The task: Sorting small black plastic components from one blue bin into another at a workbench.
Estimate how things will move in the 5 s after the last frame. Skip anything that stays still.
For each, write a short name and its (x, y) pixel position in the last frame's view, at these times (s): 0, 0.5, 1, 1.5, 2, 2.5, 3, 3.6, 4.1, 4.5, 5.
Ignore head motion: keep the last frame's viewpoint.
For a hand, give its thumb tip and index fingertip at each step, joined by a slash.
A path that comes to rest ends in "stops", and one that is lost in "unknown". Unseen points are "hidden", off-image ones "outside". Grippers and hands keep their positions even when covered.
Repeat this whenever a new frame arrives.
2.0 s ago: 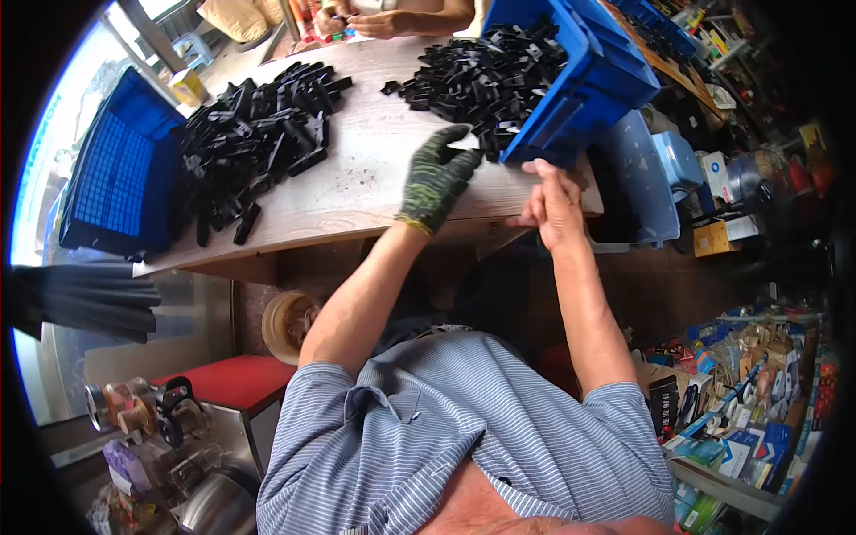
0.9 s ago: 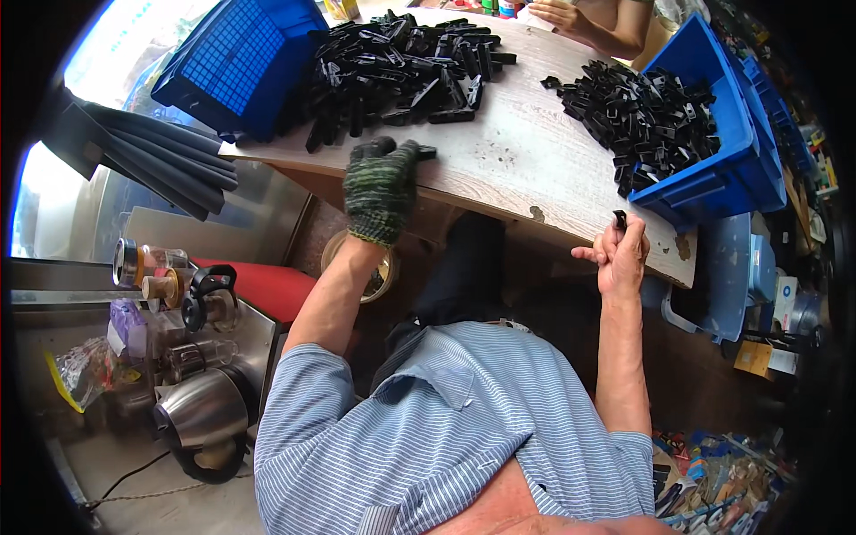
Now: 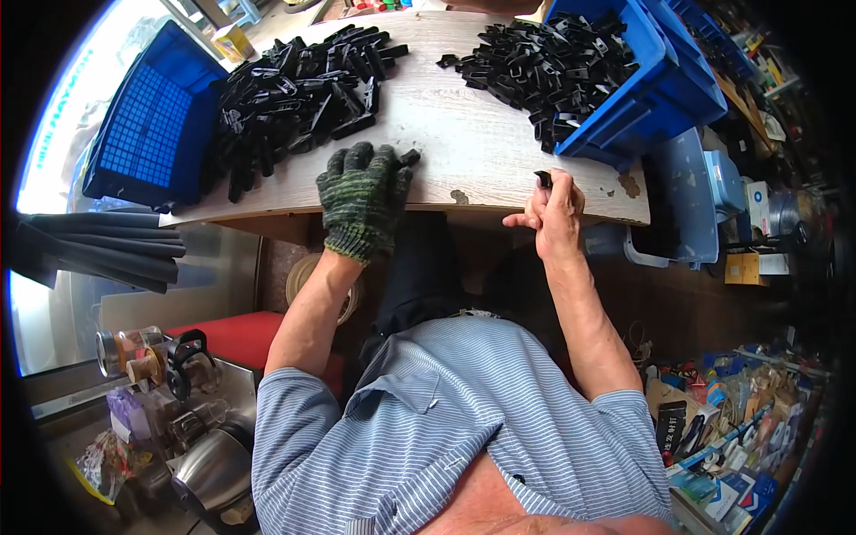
long black plastic clip body: (407, 159) (526, 189) (538, 190) (549, 192) hidden hidden hidden hidden hidden hidden hidden
long black plastic clip body: (353, 127) (353, 127) (353, 127) (353, 127) (353, 127) (353, 127) (353, 127) (374, 147) (384, 151) (410, 155) (421, 150)
small black plastic cap: hidden hidden hidden hidden hidden (544, 144) (551, 156) (559, 170) stops
left hand: (395, 167)/(396, 158) (507, 189)/(510, 177) (535, 191)/(532, 164) (537, 174)/(537, 158) (540, 136)/(537, 130) (535, 143)/(538, 135) (544, 175)/(543, 147) (367, 149)/(359, 136) (375, 158)/(369, 151) (400, 165)/(400, 151) (415, 160)/(416, 145)
right hand: (556, 166)/(543, 194) (555, 169)/(540, 185) (549, 179)/(546, 194) (569, 174)/(562, 192) (697, 195)/(682, 196) (558, 153)/(552, 154) (560, 159)/(552, 171) (571, 157)/(557, 176) (571, 158)/(558, 178) (572, 159)/(557, 178) (578, 163)/(560, 186)

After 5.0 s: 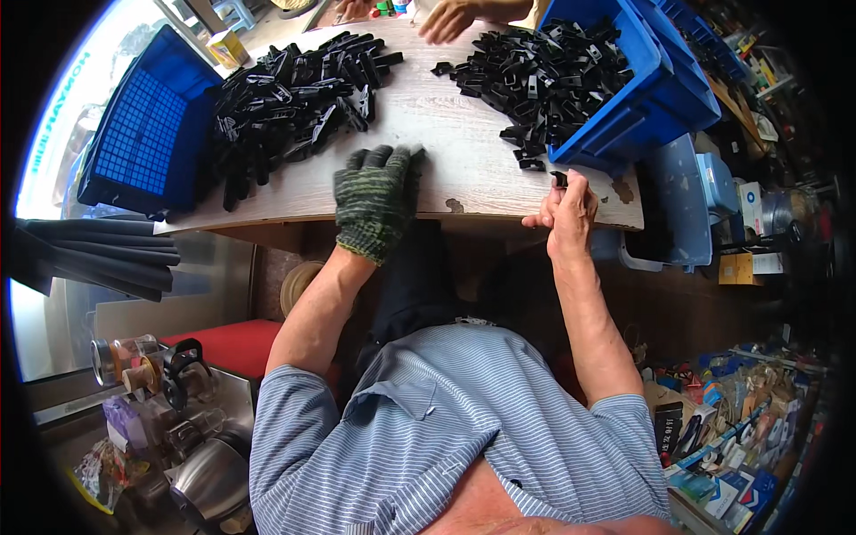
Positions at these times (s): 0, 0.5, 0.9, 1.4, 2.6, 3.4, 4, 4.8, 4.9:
long black plastic clip body: (417, 158) (514, 188) (545, 193) (545, 195) hidden hidden hidden hidden hidden
small black plastic cap: (531, 165) (531, 165) (531, 165) hidden hidden hidden (537, 184) stops
left hand: (411, 168)/(412, 153) (502, 188)/(506, 183) (535, 200)/(536, 180) (540, 206)/(527, 164) (518, 175)/(526, 161) (554, 192)/(546, 174) (387, 131)/(361, 113) (389, 157)/(392, 145) (389, 156)/(389, 147)
right hand: (573, 170)/(556, 193) (572, 170)/(555, 183) (570, 178)/(556, 193) (568, 182)/(555, 198) (663, 184)/(648, 188) (554, 173)/(540, 180) (548, 171)/(537, 198) (544, 171)/(531, 194) (543, 171)/(531, 194)

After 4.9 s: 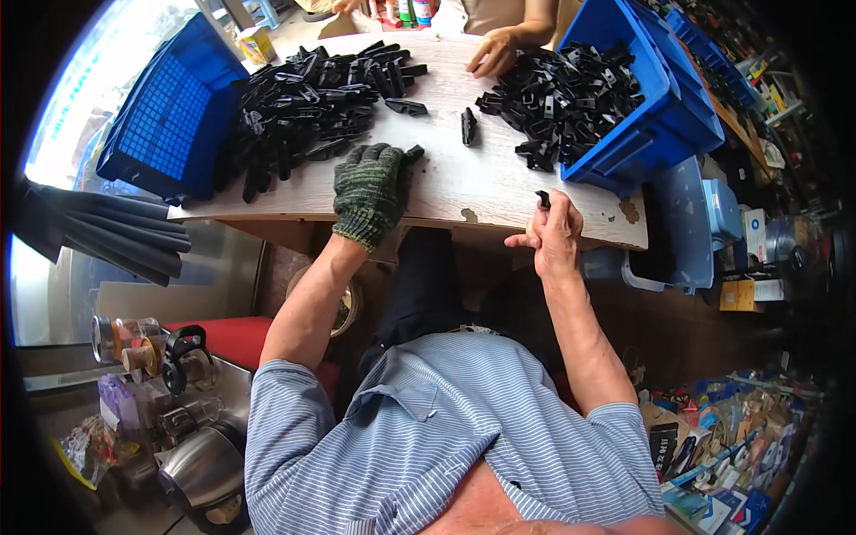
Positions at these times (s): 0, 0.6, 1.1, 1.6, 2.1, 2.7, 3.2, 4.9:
long black plastic clip body: (413, 155) (532, 209) (543, 214) hidden hidden hidden hidden hidden
long black plastic clip body: (468, 126) (468, 126) (468, 126) (468, 126) (468, 126) (468, 126) (471, 117) (546, 213)
small black plastic cap: hidden hidden hidden hidden hidden (548, 184) (553, 201) (553, 210)
left hand: (409, 163)/(409, 155) (515, 208)/(518, 195) (533, 204)/(534, 192) (518, 161)/(519, 154) (515, 169)/(515, 165) (548, 208)/(553, 179) (466, 129)/(456, 119) (532, 213)/(535, 195)
right hand: (554, 188)/(541, 210) (552, 193)/(541, 207) (558, 198)/(552, 216) (692, 215)/(677, 219) (589, 185)/(586, 194) (554, 187)/(544, 198) (563, 190)/(550, 209) (560, 200)/(553, 217)

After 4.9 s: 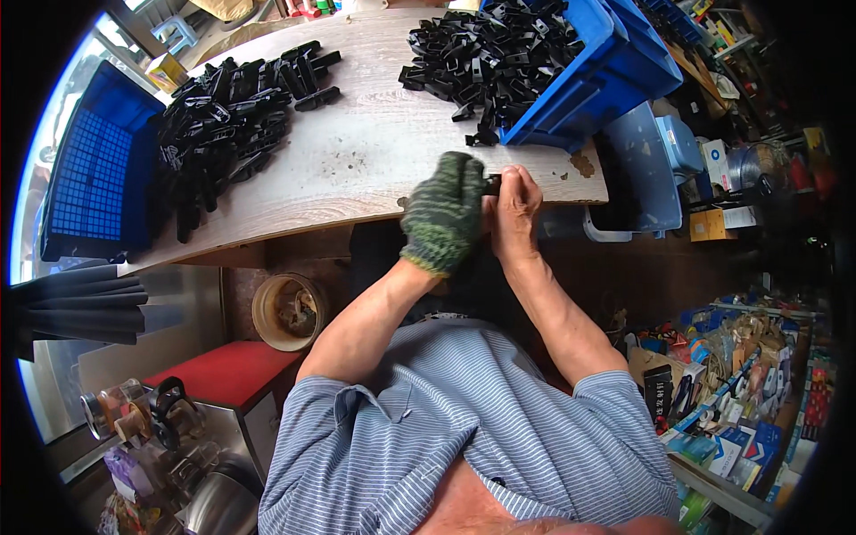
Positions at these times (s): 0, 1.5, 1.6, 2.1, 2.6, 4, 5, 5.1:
long black plastic clip body: (317, 99) (317, 99) (317, 99) (317, 99) (377, 110) (534, 166) hidden hidden
small black plastic cap: hidden hidden (484, 136) (488, 157) (503, 158) hidden hidden hidden
left hand: (475, 186)/(476, 166) (487, 148)/(485, 145) (496, 163)/(495, 149) (470, 161)/(459, 133) (367, 115)/(365, 101) (472, 136)/(470, 125) (506, 194)/(496, 166) (457, 189)/(446, 159)
right hand: (504, 166)/(499, 186) (494, 141)/(488, 140) (496, 143)/(489, 142) (495, 143)/(489, 159) (514, 140)/(499, 159) (560, 147)/(547, 162) (521, 160)/(503, 171) (515, 163)/(499, 183)

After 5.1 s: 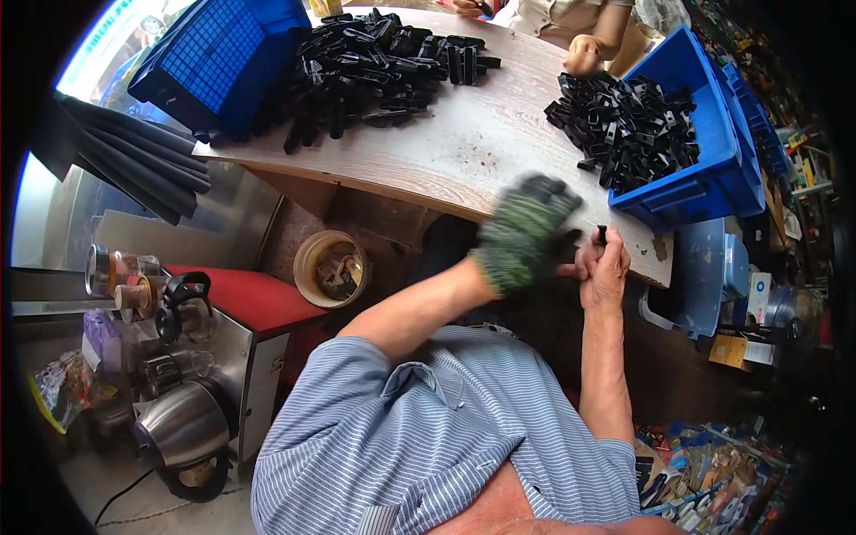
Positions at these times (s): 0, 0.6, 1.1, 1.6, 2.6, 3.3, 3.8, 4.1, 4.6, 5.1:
small black plastic cap: (601, 234) (603, 223) (599, 215) (593, 215) hidden hidden hidden hidden hidden hidden
long black plastic clip body: hidden (445, 116) (517, 154) (584, 223) hidden hidden hidden hidden hidden hidden
long black plastic clip body: hidden hidden (439, 121) (439, 121) (439, 121) (439, 121) (439, 121) (439, 121) (470, 126) (541, 178)
left hand: (571, 226)/(573, 197) (439, 131)/(442, 112) (502, 165)/(509, 153) (578, 219)/(578, 207) (594, 238)/(594, 222) (587, 169)/(591, 160) (616, 241)/(620, 206) (577, 234)/(575, 193) (462, 143)/(459, 133) (527, 181)/(530, 179)
right hand: (617, 226)/(597, 237) (615, 216)/(599, 239) (613, 208)/(596, 222) (606, 213)/(595, 226) (597, 224)/(591, 241) (718, 270)/(701, 269) (624, 223)/(611, 219) (611, 223)/(594, 243) (612, 224)/(598, 248) (617, 218)/(602, 236)

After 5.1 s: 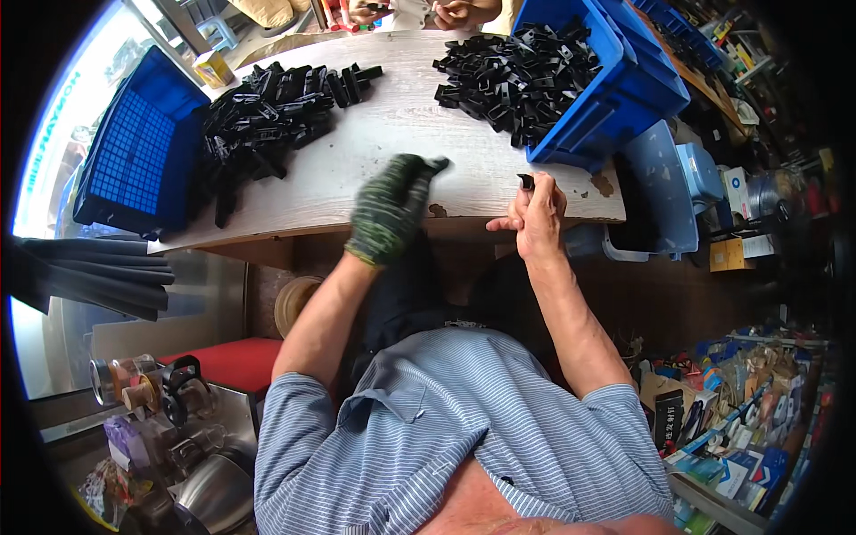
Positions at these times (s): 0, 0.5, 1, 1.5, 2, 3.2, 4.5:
long black plastic clip body: (436, 166) (513, 195) (520, 197) (551, 190) (577, 185) hidden hidden
left hand: (426, 173)/(431, 170) (495, 200)/(499, 187) (510, 194)/(511, 177) (525, 197)/(513, 172) (468, 124)/(471, 106) (521, 188)/(512, 173) (466, 209)/(465, 186)
right hand: (536, 171)/(527, 194) (533, 175)/(524, 191) (538, 181)/(529, 198) (533, 187)/(533, 207) (597, 170)/(584, 190) (525, 160)/(516, 161) (491, 167)/(489, 186)

